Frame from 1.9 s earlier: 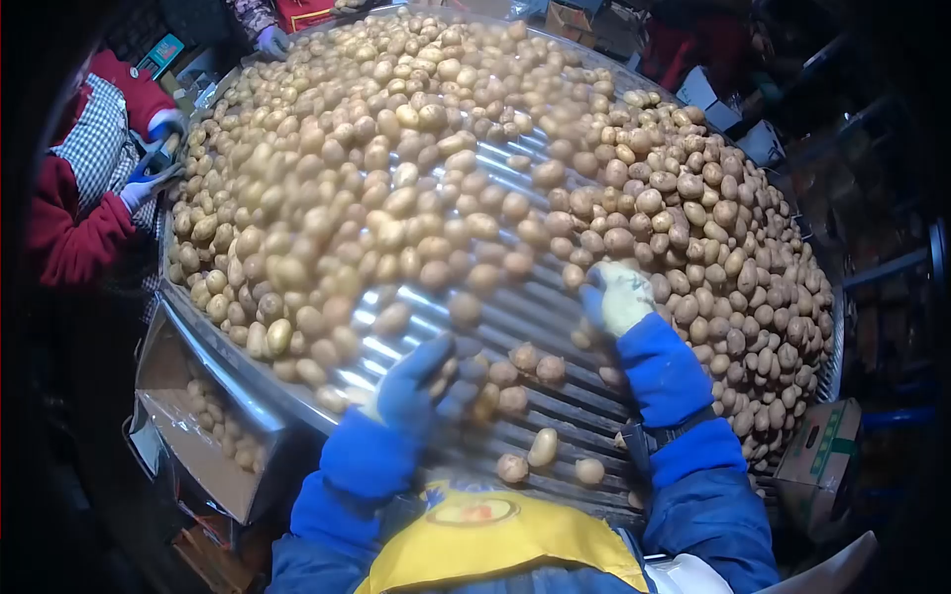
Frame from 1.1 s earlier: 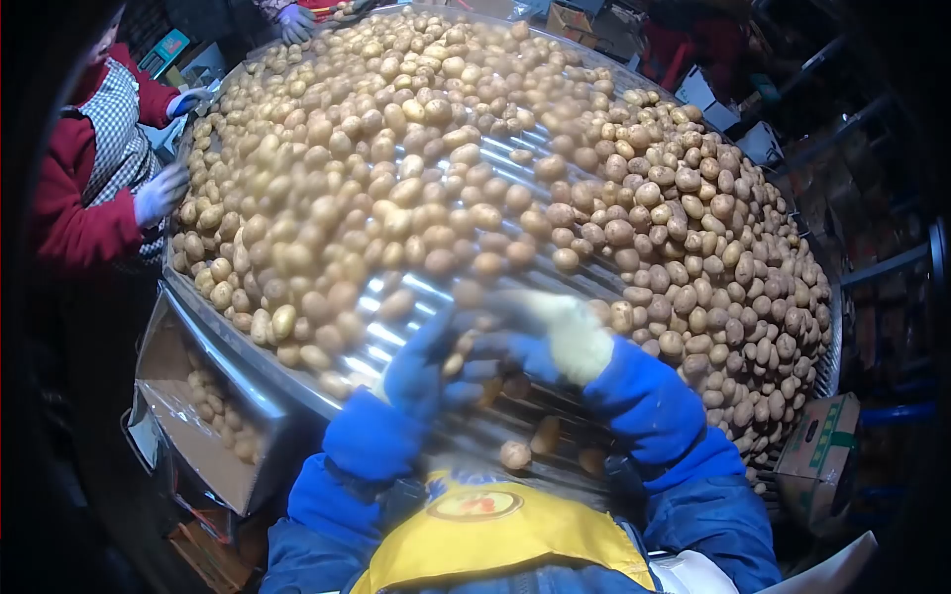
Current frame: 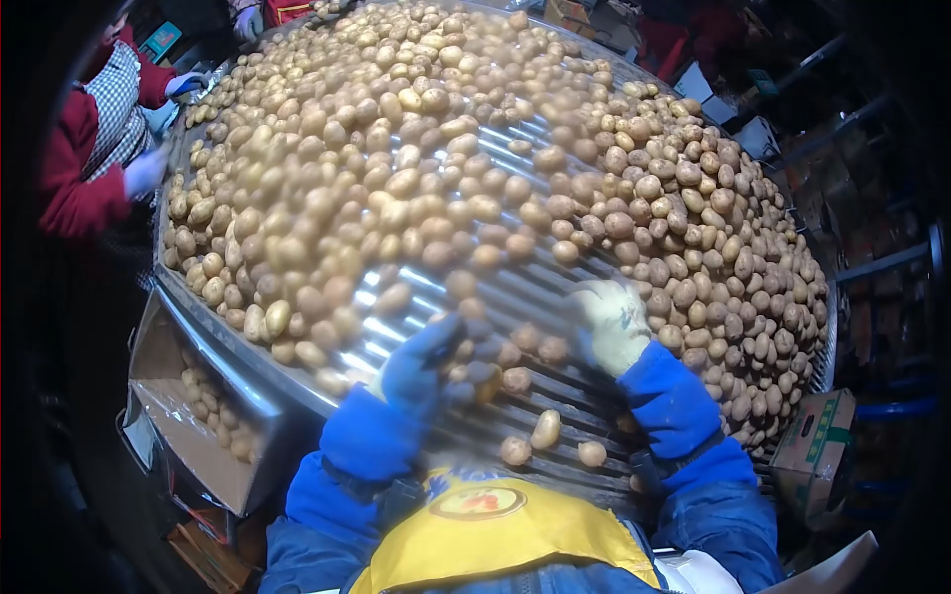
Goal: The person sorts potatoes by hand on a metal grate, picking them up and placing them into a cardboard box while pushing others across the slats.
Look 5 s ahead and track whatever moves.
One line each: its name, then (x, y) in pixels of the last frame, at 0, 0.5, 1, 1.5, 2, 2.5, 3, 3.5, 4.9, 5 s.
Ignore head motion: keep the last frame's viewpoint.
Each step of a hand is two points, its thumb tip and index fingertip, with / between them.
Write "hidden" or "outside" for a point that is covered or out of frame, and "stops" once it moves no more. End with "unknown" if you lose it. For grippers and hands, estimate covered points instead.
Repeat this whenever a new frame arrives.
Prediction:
handful of small potatoes: (459, 364) (439, 349) (438, 350) (438, 348) (445, 343) (445, 347) (440, 337) stops
left hand: (449, 311)/(480, 330) (423, 299)/(453, 305) (418, 303)/(446, 308) (420, 304)/(454, 307) (420, 301)/(456, 306) (429, 316)/(457, 306) (445, 321)/(452, 297) (429, 325)/(443, 296) (394, 297)/(438, 287) (393, 303)/(436, 292)
right hand: (572, 317)/(568, 300) (576, 325)/(582, 295) (529, 359)/(527, 316) (536, 319)/(539, 284) (476, 319)/(481, 275) (518, 292)/(537, 237) (465, 315)/(471, 258) (513, 253)/(524, 222) (517, 252)/(523, 228) (549, 222)/(557, 196)

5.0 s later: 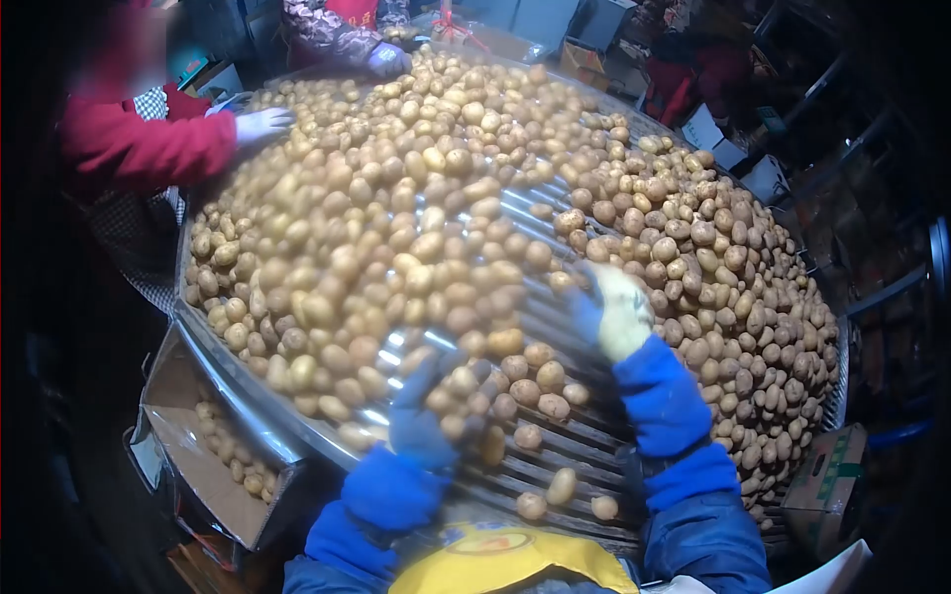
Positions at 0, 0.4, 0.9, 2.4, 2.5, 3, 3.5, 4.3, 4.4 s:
handful of small potatoes: (456, 399) (457, 401) (451, 404) (442, 407) (442, 405) (431, 401) (432, 398) stops
left hand: (419, 367)/(459, 357) (428, 371)/(459, 358) (420, 365)/(456, 354) (407, 362)/(439, 352) (410, 362)/(442, 353) (420, 379)/(444, 357) (424, 373)/(438, 344) (431, 381)/(440, 349) (433, 385)/(438, 350)
right hand: (570, 291)/(577, 265) (541, 340)/(547, 324) (549, 265)/(559, 230) (523, 348)/(519, 320) (493, 354)/(485, 330) (489, 347)/(483, 325) (484, 341)/(469, 318) (583, 325)/(605, 289) (550, 342)/(574, 301)

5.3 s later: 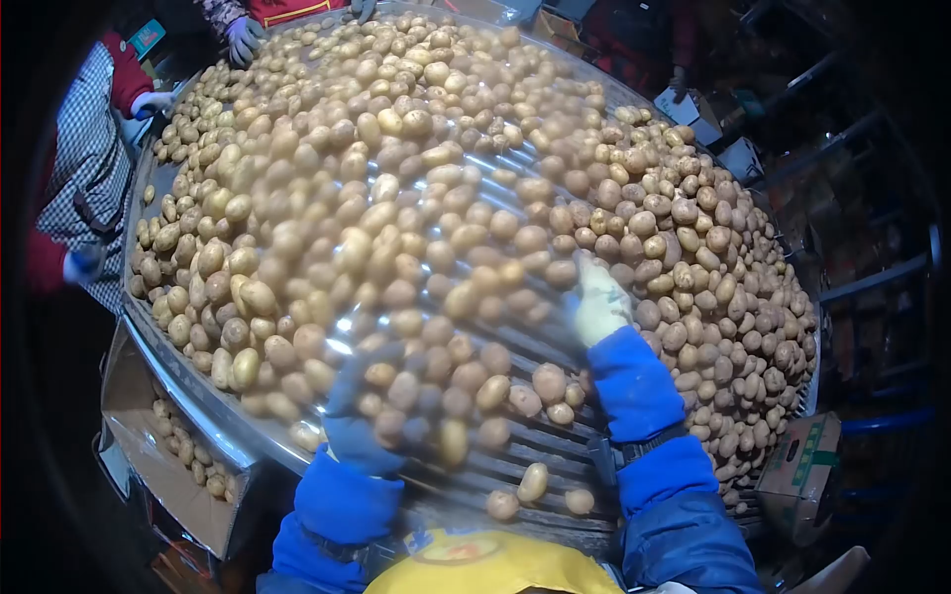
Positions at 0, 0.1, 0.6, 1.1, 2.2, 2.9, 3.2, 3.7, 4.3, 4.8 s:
left hand: (383, 384)/(384, 345) (380, 387)/(381, 344) (351, 354)/(399, 332) (365, 352)/(408, 336) (115, 502)/(117, 483) (444, 498)/(470, 469) (464, 472)/(496, 453) (379, 328)/(393, 288) (257, 397)/(291, 369) (234, 408)/(186, 371)
right hand: (571, 295)/(577, 254) (579, 293)/(581, 259) (529, 317)/(528, 294) (401, 397)/(407, 344) (303, 382)/(291, 351) (590, 444)/(616, 410) (516, 481)/(533, 435) (536, 406)/(548, 372) (370, 436)/(372, 360) (480, 407)/(497, 339)

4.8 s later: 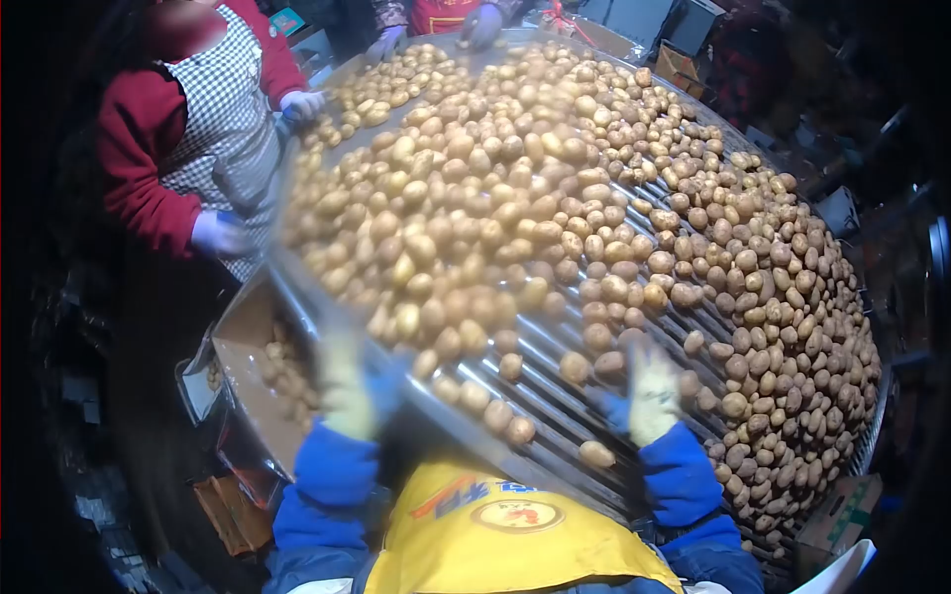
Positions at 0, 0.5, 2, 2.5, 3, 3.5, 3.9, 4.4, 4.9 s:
left hand: (393, 351)/(355, 312) (468, 323)/(475, 265) (624, 316)/(662, 293) (542, 346)/(548, 316) (547, 358)/(552, 342) (577, 330)/(587, 299) (522, 369)/(535, 337) (578, 371)/(600, 342) (601, 381)/(625, 357)
right hand: (603, 387)/(628, 332) (513, 287)/(495, 256) (669, 313)/(696, 278) (704, 379)/(726, 360) (676, 405)/(691, 385) (699, 358)/(736, 340) (656, 444)/(670, 409) (671, 391)/(679, 369) (678, 354)/(695, 331)

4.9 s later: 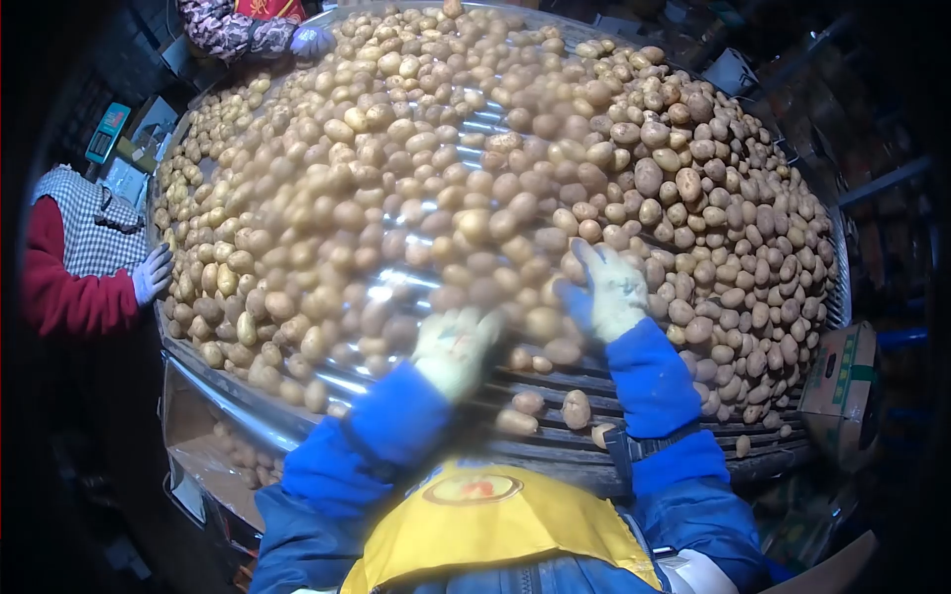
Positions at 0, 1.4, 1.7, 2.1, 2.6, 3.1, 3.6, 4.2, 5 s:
pair of large potatoes: hidden (437, 378) (441, 383) (405, 364) (399, 362) (315, 418) (264, 500) (258, 502) hidden
left hand: (483, 349)/(499, 315) (402, 331)/(466, 343) (403, 337)/(468, 348) (364, 305)/(430, 322) (361, 305)/(426, 314) (266, 388)/(315, 360) (227, 494)/(241, 466) (230, 506)/(243, 486) (316, 407)/(290, 373)
right hand: (563, 288)/(576, 254) (512, 235)/(499, 196) (512, 255)/(511, 231) (525, 233)/(524, 219) (491, 232)/(496, 201) (479, 294)/(464, 261) (484, 277)/(477, 250) (490, 266)/(488, 239) (501, 341)/(512, 283)

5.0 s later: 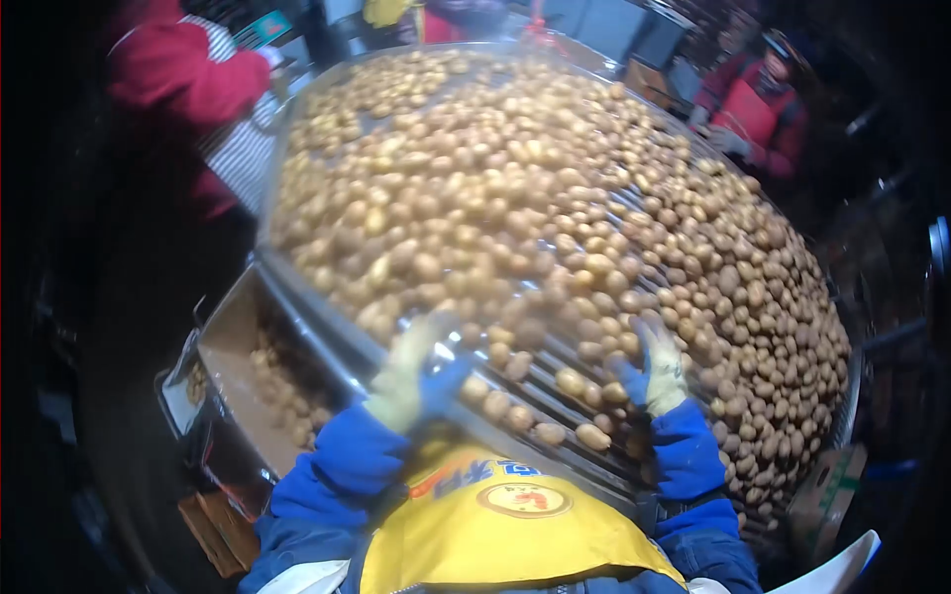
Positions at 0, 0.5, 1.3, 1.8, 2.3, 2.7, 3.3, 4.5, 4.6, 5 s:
few small potatoes: hidden hidden hidden hidden (594, 385) (587, 385) (612, 373) (590, 371) (588, 369) (588, 340)
left hand: (467, 358)/(451, 321) (542, 359)/(577, 327) (583, 332)/(584, 313) (602, 355)/(610, 377) (597, 351)/(609, 373) (594, 352)/(605, 374) (614, 348)/(625, 357) (586, 344)/(602, 350) (582, 344)/(601, 350) (609, 366)/(603, 331)
right hand: (613, 362)/(635, 321) (576, 375)/(613, 323) (675, 381)/(689, 372) (618, 415)/(629, 393) (653, 363)/(663, 347) (655, 324)/(671, 327) (666, 312)/(676, 298) (613, 265)/(614, 247) (611, 262)/(609, 246) (621, 257)/(628, 258)

